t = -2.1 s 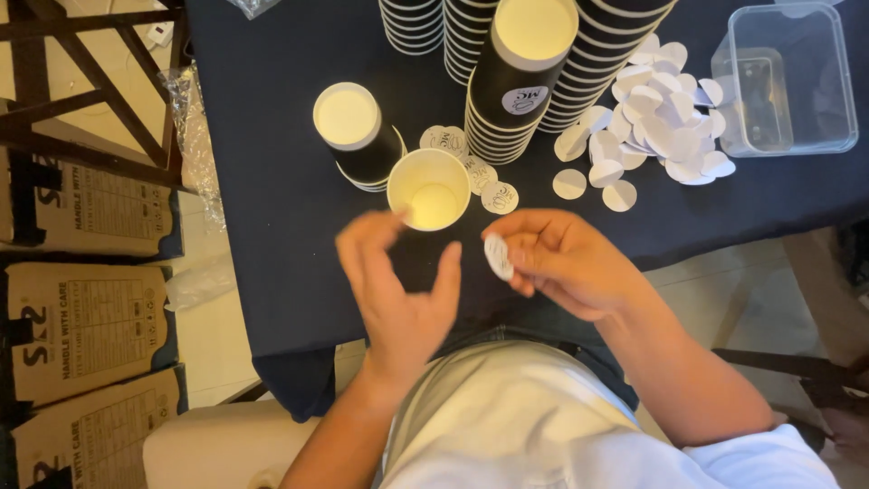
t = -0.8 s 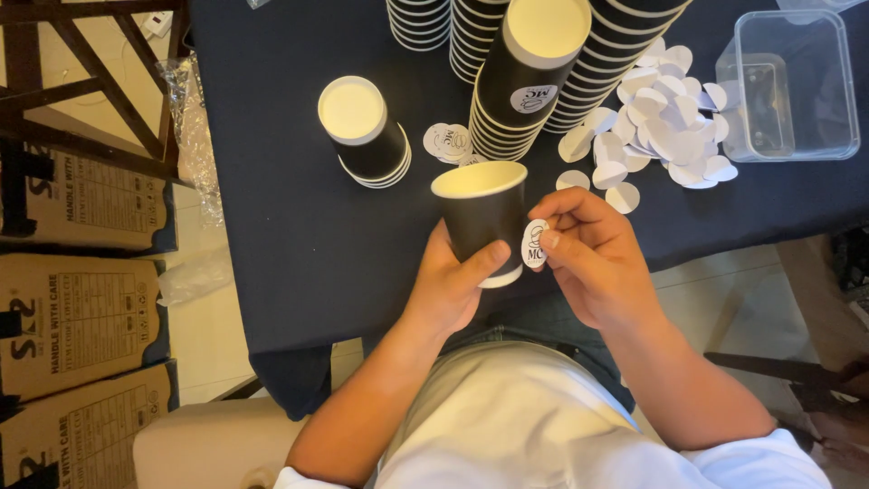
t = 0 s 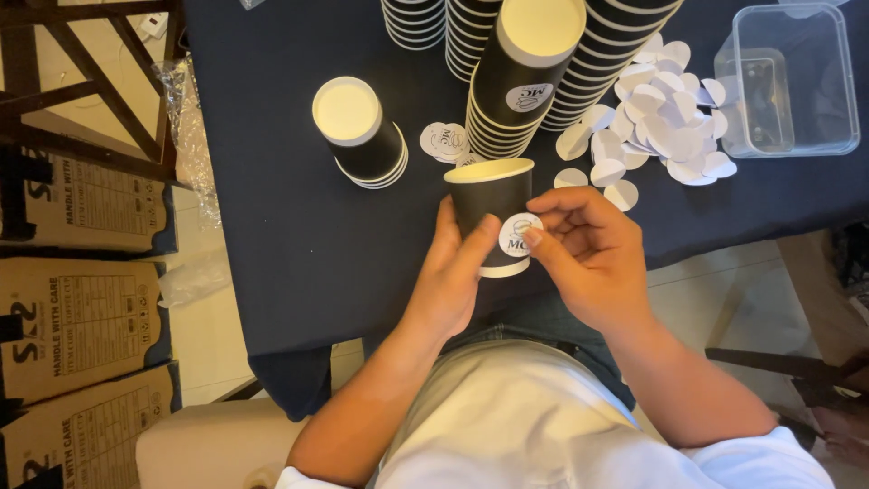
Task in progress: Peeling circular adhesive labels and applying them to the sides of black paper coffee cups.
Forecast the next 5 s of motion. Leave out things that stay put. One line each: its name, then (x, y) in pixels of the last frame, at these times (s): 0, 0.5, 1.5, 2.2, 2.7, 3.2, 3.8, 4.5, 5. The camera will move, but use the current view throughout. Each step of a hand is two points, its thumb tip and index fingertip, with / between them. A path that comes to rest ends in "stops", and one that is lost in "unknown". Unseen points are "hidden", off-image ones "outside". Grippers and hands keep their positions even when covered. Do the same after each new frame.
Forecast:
black paper coffee cup: (492, 215) (495, 219) (486, 219) (529, 211) (525, 202) outside (516, 74) stops
round white MC logo label: (520, 235) (513, 236) (502, 228) (535, 224) (542, 233) (564, 46) (539, 85) stops
short stack of black paper cups: (358, 130) (358, 130) (358, 130) (358, 130) (358, 130) (358, 130) (422, 195) (441, 196) (441, 196)
round white MC logo label: (499, 198) (499, 198) (499, 198) (499, 198) (499, 198) (499, 198) (499, 198) (527, 217) (526, 237)
left hand: (495, 222)/(485, 184) (493, 222)/(483, 186) (494, 222)/(479, 188) (534, 216)/(515, 165) (529, 239)/(496, 174) (429, 161)/(298, 128) (448, 227)/(393, 167) (512, 280)/(463, 238) (513, 253)/(508, 236)
right hand: (528, 233)/(531, 207) (521, 234)/(520, 211) (530, 224)/(522, 195) (595, 204)/(613, 163) (578, 215)/(557, 172) (554, 12)/outside (504, 125)/(540, 95) (529, 200)/(536, 196) (516, 249)/(536, 245)

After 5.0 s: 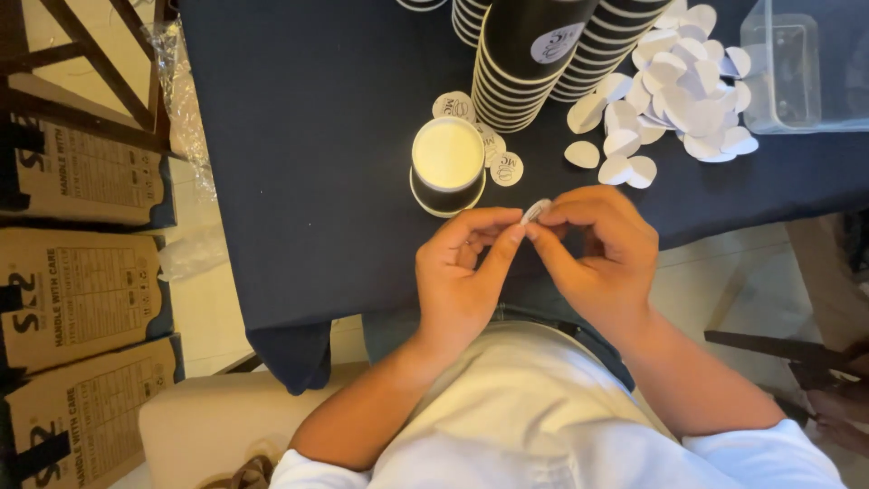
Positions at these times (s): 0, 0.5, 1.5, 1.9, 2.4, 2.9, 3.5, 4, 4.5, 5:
round white MC logo label: (535, 212) (532, 231) (535, 236) (533, 237) (531, 236) (531, 235) (529, 233) (532, 235) (531, 240) (525, 245)
left hand: (521, 228)/(516, 210) (528, 254)/(525, 241) (520, 260)/(529, 249) (518, 261)/(529, 250) (517, 260)/(526, 251) (518, 259)/(528, 250) (521, 257)/(529, 257) (540, 259)/(528, 236) (517, 249)/(506, 234) (512, 252)/(502, 234)
right hand: (524, 223)/(546, 219) (547, 251)/(569, 239) (541, 260)/(571, 242) (538, 264)/(568, 242) (536, 261)/(568, 240) (539, 261)/(569, 238) (539, 258)/(568, 226) (540, 254)/(578, 236) (543, 266)/(589, 227) (539, 251)/(547, 250)

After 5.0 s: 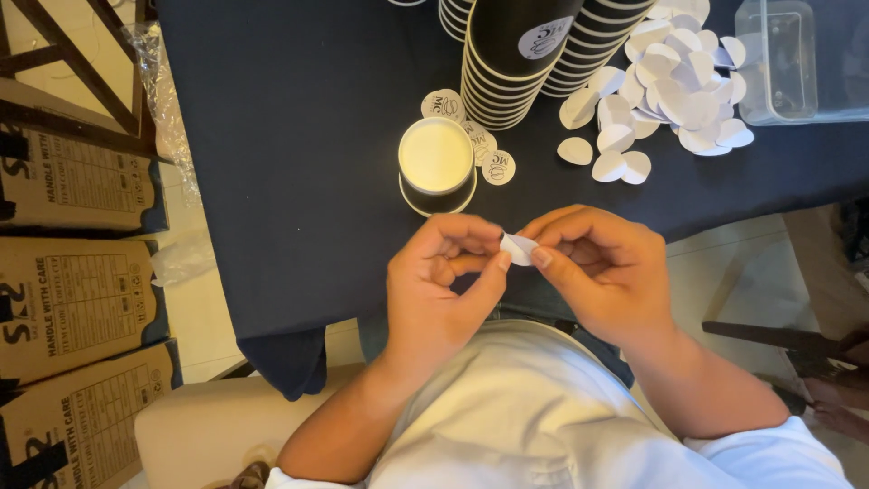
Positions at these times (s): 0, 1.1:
left hand: (506, 257)/(494, 238) (530, 257)/(526, 236)
right hand: (534, 254)/(542, 253) (542, 254)/(565, 209)

